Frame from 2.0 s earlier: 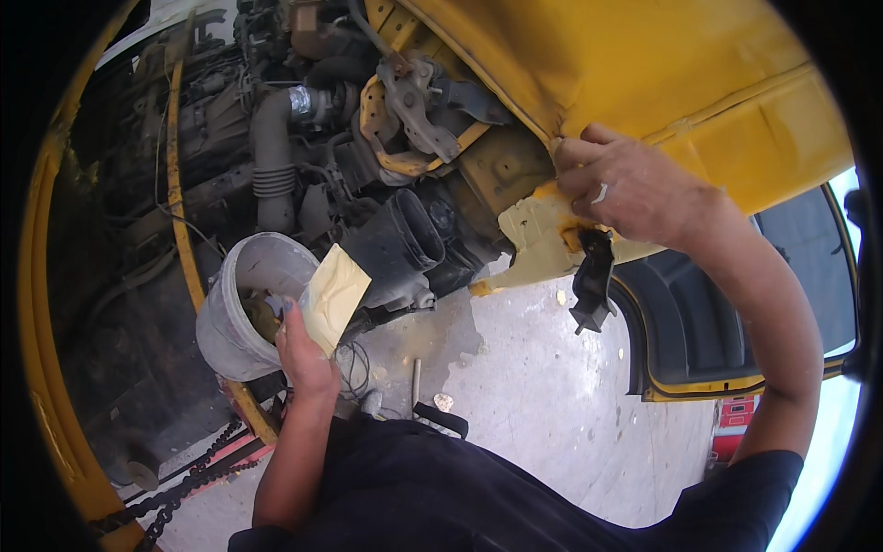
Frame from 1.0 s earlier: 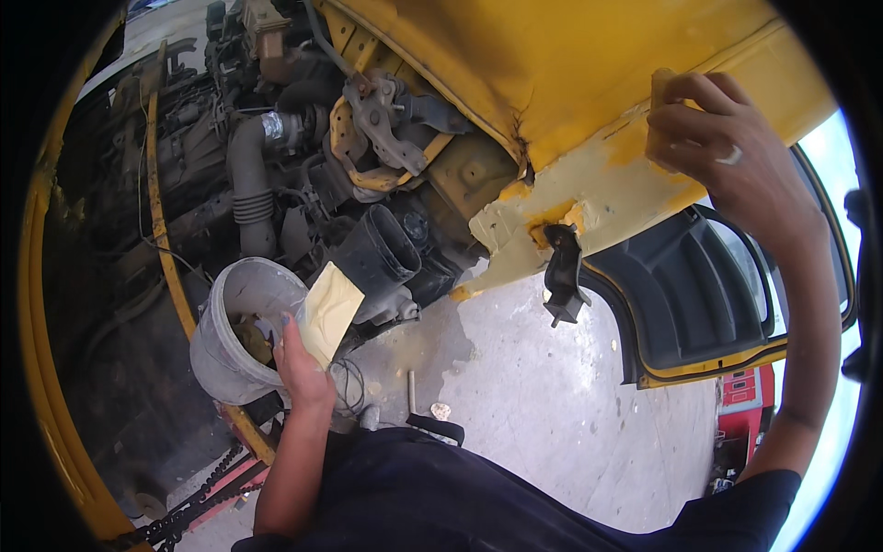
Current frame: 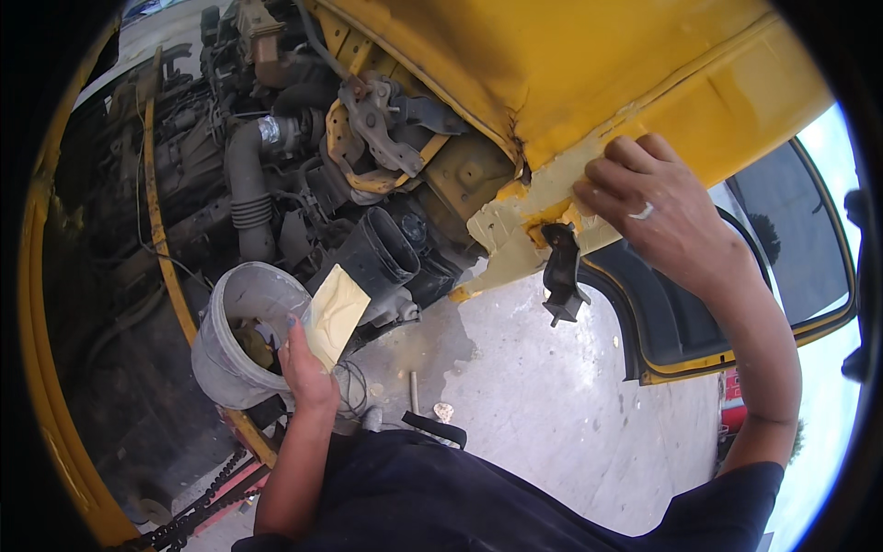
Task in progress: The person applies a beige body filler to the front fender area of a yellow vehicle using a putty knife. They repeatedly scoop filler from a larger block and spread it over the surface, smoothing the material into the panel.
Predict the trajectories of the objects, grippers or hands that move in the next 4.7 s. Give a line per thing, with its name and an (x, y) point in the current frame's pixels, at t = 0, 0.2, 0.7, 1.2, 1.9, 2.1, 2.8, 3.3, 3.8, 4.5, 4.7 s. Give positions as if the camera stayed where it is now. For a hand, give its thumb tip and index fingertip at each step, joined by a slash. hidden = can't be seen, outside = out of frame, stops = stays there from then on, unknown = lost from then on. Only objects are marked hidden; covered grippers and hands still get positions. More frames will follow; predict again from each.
wide scraper loaded with beige filler: (334, 316) (333, 319) (334, 315) (335, 314) (342, 316) (335, 315) (342, 317) (352, 320) (420, 356) (487, 379) (494, 376)
small yellow filler spreader: (586, 193) (599, 185) (629, 182) (640, 208) (647, 186) (660, 221) (643, 223) (632, 253) (549, 323) (545, 354) (536, 369)
left hand: (290, 318)/(316, 303) (289, 320)/(314, 306) (287, 316)/(318, 302) (288, 313)/(315, 299) (294, 314)/(316, 299) (290, 314)/(314, 301) (295, 315)/(321, 304) (302, 315)/(333, 302) (361, 329)/(418, 316) (456, 370)/(476, 359) (464, 366)/(483, 357)
right hand: (615, 206)/(594, 189) (618, 224)/(597, 200) (630, 238)/(604, 205) (634, 263)/(610, 225) (636, 243)/(619, 204) (648, 269)/(630, 232) (633, 274)/(614, 238) (628, 300)/(611, 268) (549, 337)/(554, 317) (547, 372)/(545, 351) (534, 384)/(534, 364)

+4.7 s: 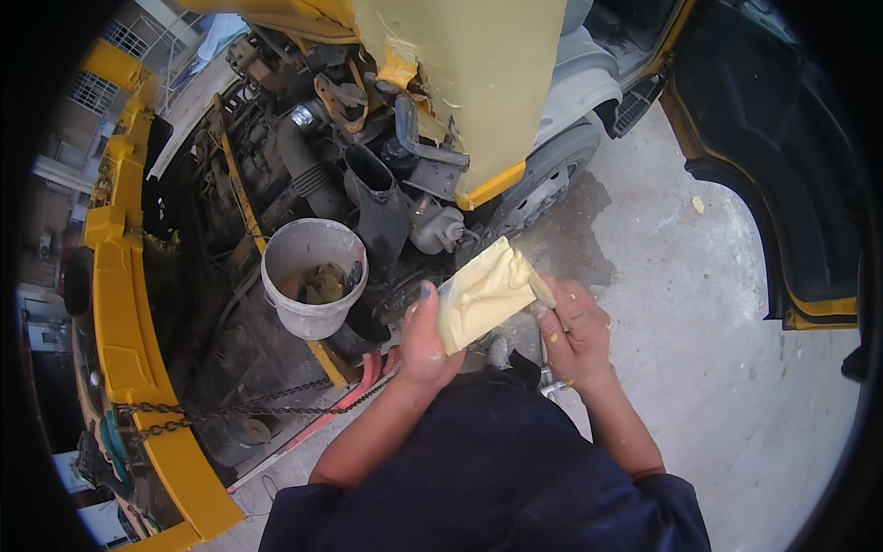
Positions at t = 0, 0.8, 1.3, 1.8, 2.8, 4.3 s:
wide scraper loaded with beige filler: (484, 295) (423, 279) (391, 279) (401, 311) (366, 305) (426, 315)
small yellow filler spreader: (539, 287) (585, 278) (598, 270) (360, 232) (343, 257) (431, 254)
left hand: (423, 282)/(475, 272) (351, 268)/(416, 238) (322, 236)/(404, 241) (299, 285)/(401, 250) (294, 305)/(338, 265) (354, 290)/(402, 280)
right hand: (538, 310)/(535, 279) (593, 294)/(590, 267) (616, 287)/(621, 257) (388, 262)/(384, 239) (413, 225)/(442, 208) (455, 287)/(435, 254)

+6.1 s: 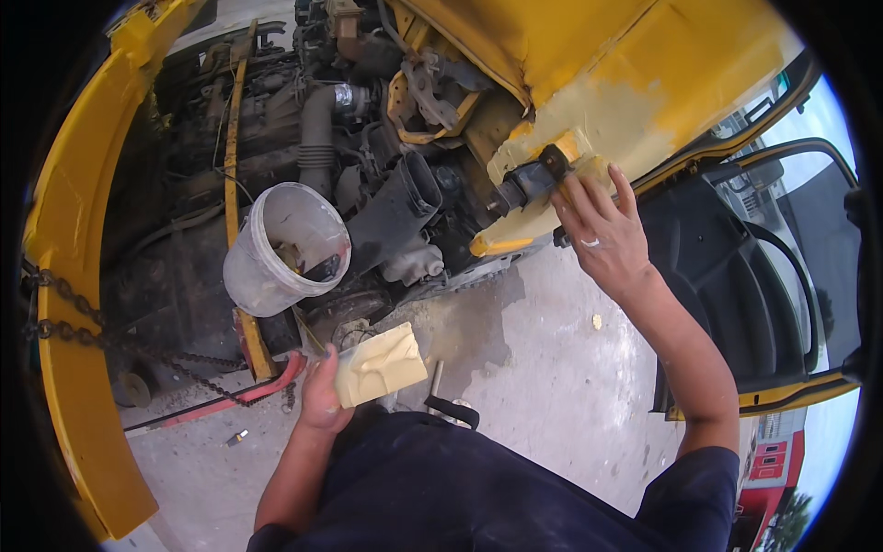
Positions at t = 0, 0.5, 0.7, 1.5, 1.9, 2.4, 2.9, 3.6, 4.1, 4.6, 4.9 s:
wide scraper loaded with beige filler: (379, 366) (367, 368) (369, 370) (367, 371) (370, 374) (368, 373) (357, 374) (354, 372) (359, 374) stops
small yellow filler spreader: (586, 178) (576, 198) (573, 188) (574, 208) (569, 214) (579, 194) (543, 240) (539, 225) (536, 198) (592, 210) (531, 215)
left hand: (323, 344)/(363, 342) (312, 354)/(341, 341) (315, 356)/(342, 343) (312, 356)/(335, 344) (319, 356)/(349, 349) (314, 355)/(338, 346) (303, 358)/(340, 348) (303, 348)/(345, 347) (312, 347)/(353, 349) (322, 350)/(342, 345) (318, 350)/(341, 345)
right hand: (584, 224)/(560, 194) (571, 240)/(554, 208) (564, 231)/(551, 199) (565, 251)/(554, 216) (564, 254)/(548, 220) (559, 232)/(554, 199) (550, 257)/(543, 234) (543, 231)/(536, 222) (541, 213)/(533, 204) (591, 221)/(583, 203) (541, 223)/(533, 212)

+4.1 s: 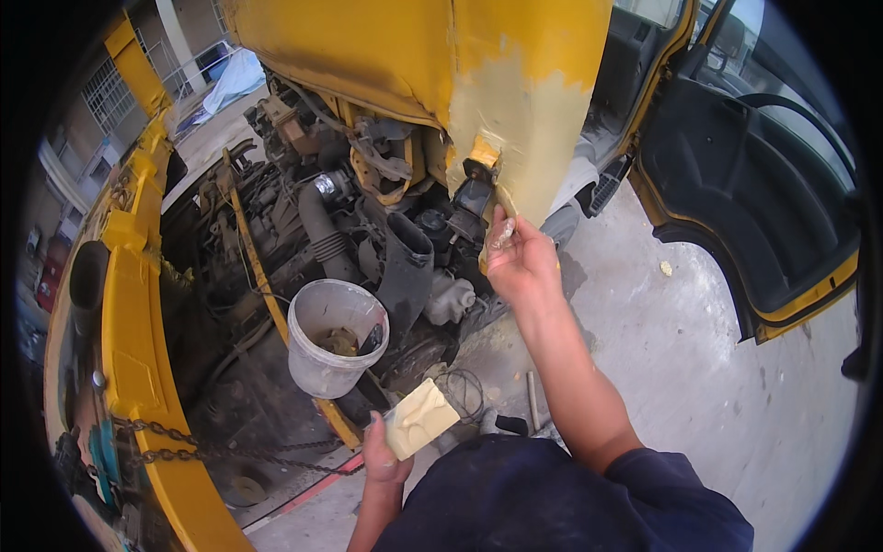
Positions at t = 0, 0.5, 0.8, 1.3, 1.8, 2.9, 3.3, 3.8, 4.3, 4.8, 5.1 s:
small yellow filler spreader: (504, 201) (545, 190) (504, 221) (500, 211) (526, 187) (510, 221) (511, 199) (523, 159) (554, 173) (514, 215) (516, 188)
right hand: (514, 213)/(505, 208) (549, 201)/(534, 188) (516, 223)/(505, 217) (511, 215)/(499, 207) (538, 194)/(523, 184) (519, 226)/(509, 216) (523, 208)/(511, 201) (540, 167)/(526, 156) (562, 178)/(541, 169) (525, 216)/(516, 213) (527, 193)/(517, 188)

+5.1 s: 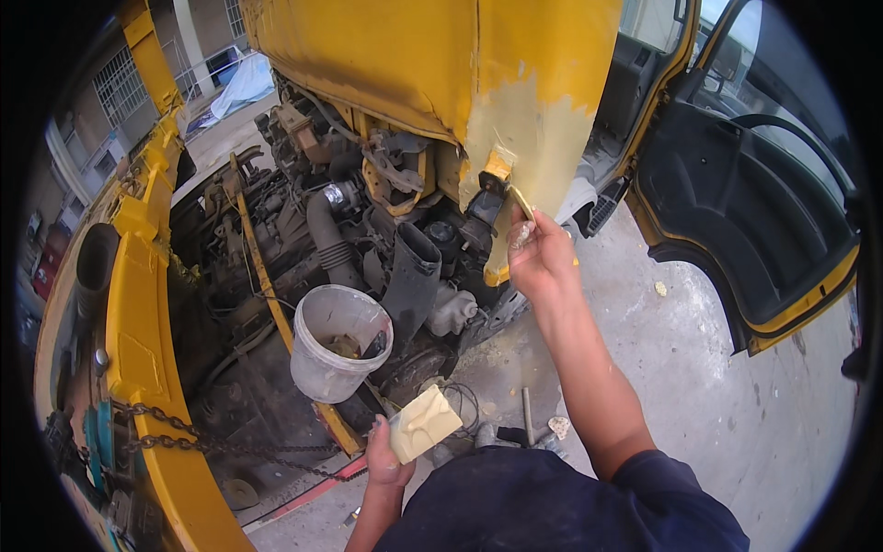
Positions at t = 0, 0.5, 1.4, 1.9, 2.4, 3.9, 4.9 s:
small yellow filler spreader: (523, 203) (541, 207) (523, 218) (540, 223) (573, 226) (518, 222) (529, 209)
left hand: (377, 415)/(409, 404) (380, 418)/(403, 405) (381, 418)/(397, 405) (379, 417)/(394, 405) (375, 415)/(403, 403) (372, 429)/(386, 419) (380, 428)/(389, 421)
right hand: (533, 208)/(524, 203) (547, 210)/(536, 201) (532, 223)/(522, 213) (547, 227)/(535, 215) (572, 233)/(571, 210) (529, 252)/(519, 234) (527, 244)/(511, 219)

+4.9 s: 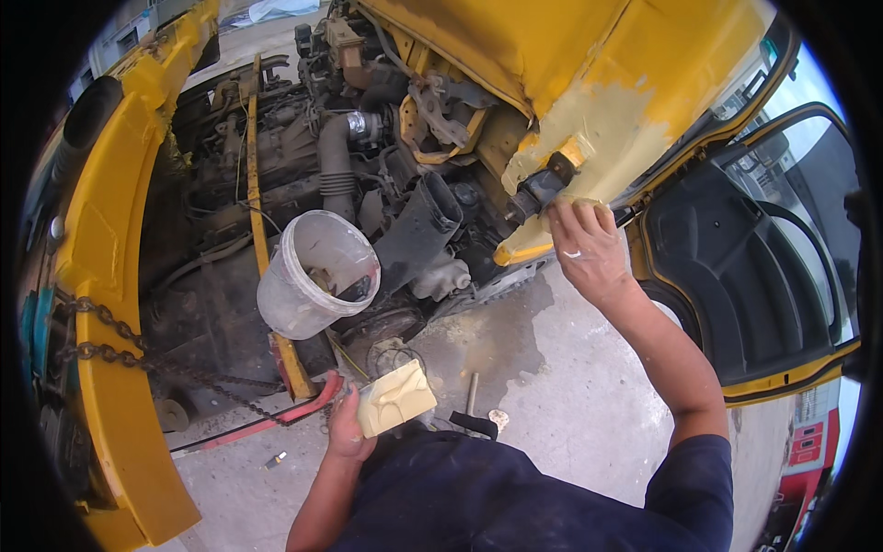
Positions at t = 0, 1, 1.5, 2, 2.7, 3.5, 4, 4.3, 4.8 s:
wide scraper loaded with beige filler: (395, 399) (394, 395) (398, 396) (394, 386) (460, 331) (508, 326) (501, 325) (469, 315) (425, 297)
small yellow filler spreader: (579, 204) (587, 214) (553, 250) (575, 220) (546, 304) (548, 329) (544, 321) (512, 352) (519, 273)
left hand: (350, 381)/(361, 377) (351, 379)/(371, 372) (349, 379)/(376, 373) (350, 368)/(362, 357) (415, 318)/(451, 309) (476, 325)/(492, 309) (479, 330)/(487, 321) (441, 323)/(451, 310) (397, 290)/(410, 282)
right hand: (565, 236)/(559, 207) (597, 244)/(583, 209) (565, 271)/(553, 239) (587, 247)/(567, 219) (553, 308)/(545, 291) (559, 336)/(552, 317) (546, 339)/(545, 321) (527, 356)/(518, 345) (531, 279)/(529, 271)

